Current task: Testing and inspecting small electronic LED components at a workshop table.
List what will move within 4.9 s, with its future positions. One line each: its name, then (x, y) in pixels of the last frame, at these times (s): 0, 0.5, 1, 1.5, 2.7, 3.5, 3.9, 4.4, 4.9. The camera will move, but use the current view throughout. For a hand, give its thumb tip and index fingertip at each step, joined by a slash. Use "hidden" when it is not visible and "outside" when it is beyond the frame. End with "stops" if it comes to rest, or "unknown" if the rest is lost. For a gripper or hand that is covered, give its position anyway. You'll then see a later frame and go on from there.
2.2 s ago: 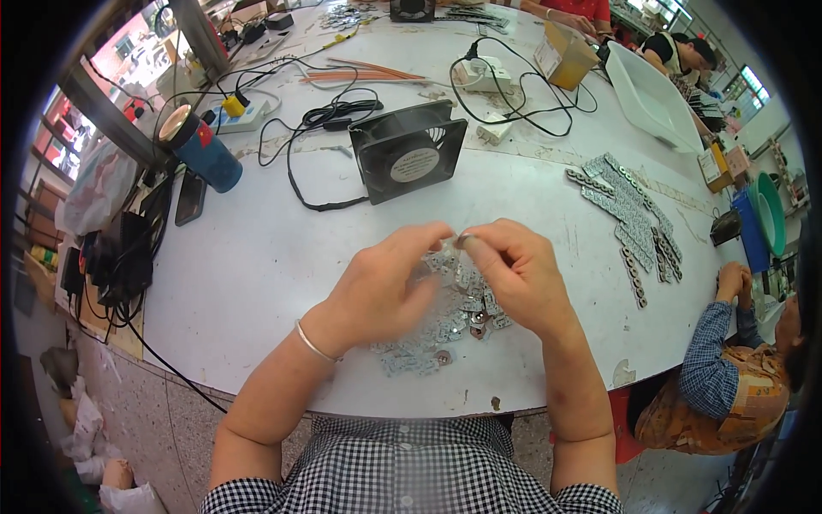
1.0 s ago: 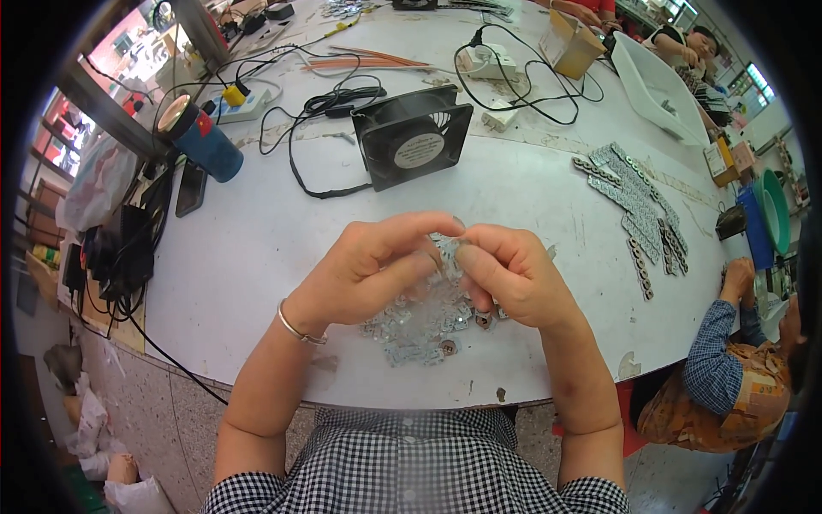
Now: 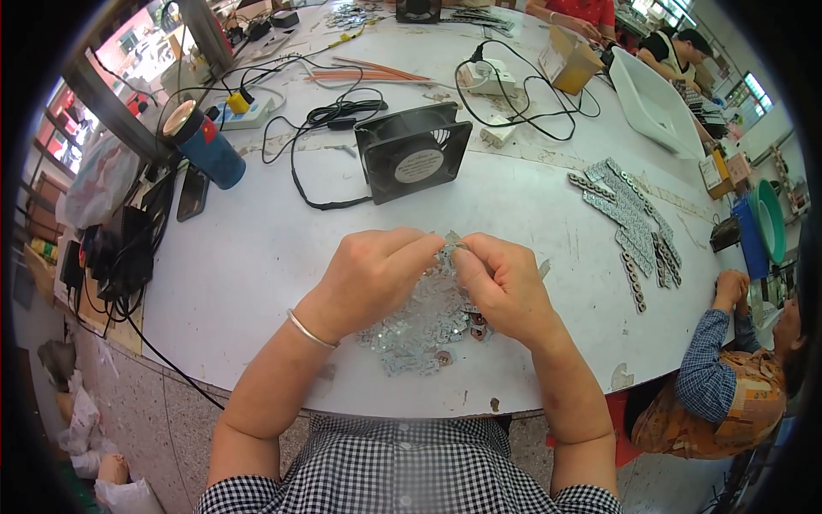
small silver coin cell battery: (459, 248) (459, 240) (465, 234) (466, 241) (455, 262) (461, 248) (460, 247) (458, 234) (443, 222)
short white LED circuit board strip: (447, 247) (447, 243) (452, 240) (452, 244) (441, 266) (447, 250) (448, 249) (446, 239) (430, 226)
left hand: (422, 262)/(434, 242) (426, 254)/(433, 236) (437, 265)/(438, 250) (427, 272)/(455, 233) (437, 285)/(434, 273) (429, 266)/(441, 239) (425, 261)/(437, 241) (423, 246)/(435, 226) (410, 233)/(419, 215)
right hand: (457, 255)/(455, 266) (458, 248)/(455, 253) (463, 243)/(454, 254) (474, 244)/(466, 241) (453, 273)/(453, 278) (461, 256)/(461, 260) (461, 256)/(458, 259) (458, 243)/(456, 240) (441, 227)/(437, 228)

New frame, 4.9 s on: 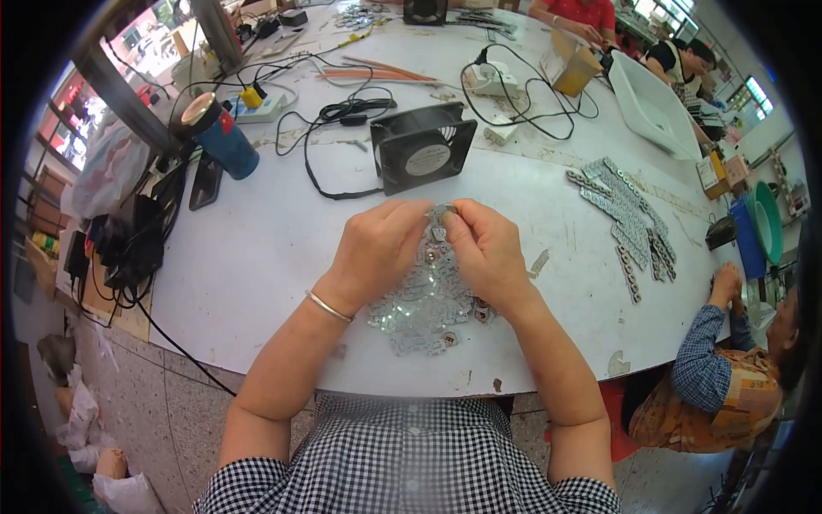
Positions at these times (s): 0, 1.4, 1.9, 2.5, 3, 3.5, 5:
small silver coin cell battery: (448, 211) (464, 232) (459, 238) (450, 238) (463, 235) (463, 239) (459, 224)
short white LED circuit board strip: (437, 215) (454, 233) (450, 241) (441, 236) (453, 241) (454, 243) (450, 225)
left hand: (418, 221)/(426, 204) (445, 246)/(448, 231) (430, 253)/(468, 205) (430, 257)/(464, 202) (437, 255)/(444, 233) (433, 256)/(442, 240) (431, 241)/(438, 225)
right hand: (447, 215)/(443, 216) (461, 240)/(455, 245) (468, 243)/(457, 239) (454, 252)/(453, 259) (464, 243)/(462, 259) (467, 246)/(464, 254) (464, 232)/(462, 240)

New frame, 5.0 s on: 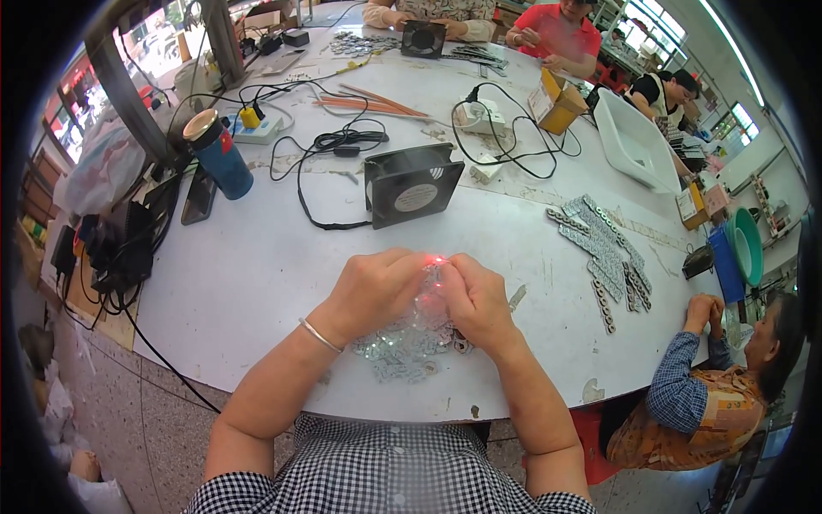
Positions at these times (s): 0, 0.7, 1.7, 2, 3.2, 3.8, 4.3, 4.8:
small silver coin cell battery: (443, 261) (448, 261) (450, 265) (484, 247) hidden (455, 270) (439, 296) (441, 296)
long white LED circuit board strip: hidden hidden hidden hidden (577, 207) (428, 266) (393, 242) (397, 253)
left hand: (416, 276)/(423, 261) (425, 285)/(430, 265) (428, 288)/(431, 271) (419, 293)/(418, 288) (418, 284)/(423, 269) (423, 282)/(440, 246) (395, 236)/(401, 221) (391, 231)/(399, 217)
right hand: (448, 268)/(445, 276) (452, 267)/(445, 275) (454, 270)/(448, 283) (488, 252)/(479, 251) (599, 189)/(587, 190) (459, 273)/(435, 277) (441, 292)/(430, 304) (437, 302)/(422, 309)

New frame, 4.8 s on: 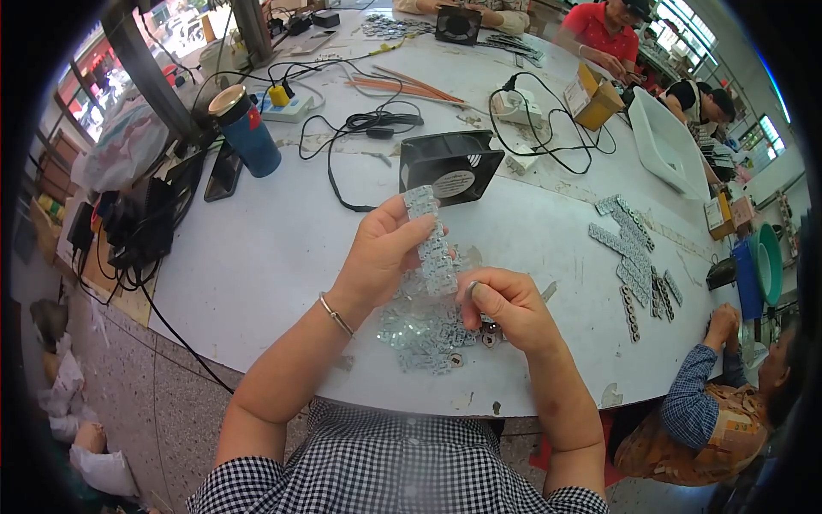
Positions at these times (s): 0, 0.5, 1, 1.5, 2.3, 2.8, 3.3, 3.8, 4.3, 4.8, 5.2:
small silver coin cell battery: (474, 288) (505, 256) (475, 268) (470, 277) (478, 288) (480, 265) (479, 265) (479, 255) (476, 247) (485, 248) (497, 252)
long white LED circuit board strip: (432, 240) (453, 240) (459, 266) (458, 275) (465, 292) (470, 265) (471, 265) (469, 259) (464, 251) (476, 255) (468, 268)
left hand: (427, 217)/(436, 203) (442, 253)/(452, 239) (446, 281)/(454, 268) (446, 289)/(452, 278) (449, 304)/(450, 301) (452, 274)/(468, 252) (448, 274)/(466, 256) (450, 261)/(464, 244) (446, 252)/(459, 236) (455, 263)/(464, 252) (454, 280)/(463, 258)
right hand: (470, 294)/(454, 300) (499, 262)/(484, 264) (481, 272)/(472, 268) (470, 286)/(466, 280) (484, 287)/(473, 297) (482, 268)/(473, 276) (482, 269)/(473, 274) (480, 261)/(478, 262) (476, 251)/(469, 252) (485, 249)/(473, 260) (496, 257)/(486, 258)

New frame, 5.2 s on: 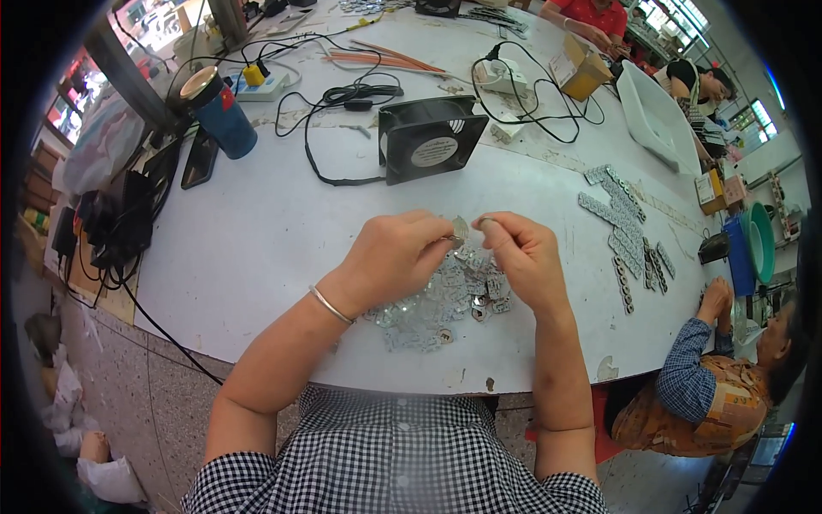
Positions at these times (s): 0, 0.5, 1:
small silver coin cell battery: (484, 221) (450, 246) (453, 251)
long white LED circuit board strip: (453, 239) (441, 253) (438, 255)
left hand: (440, 252)/(449, 228) (431, 267)/(475, 204) (438, 271)/(477, 206)
right hand: (483, 227)/(473, 227) (456, 254)/(448, 251) (454, 259)/(452, 257)

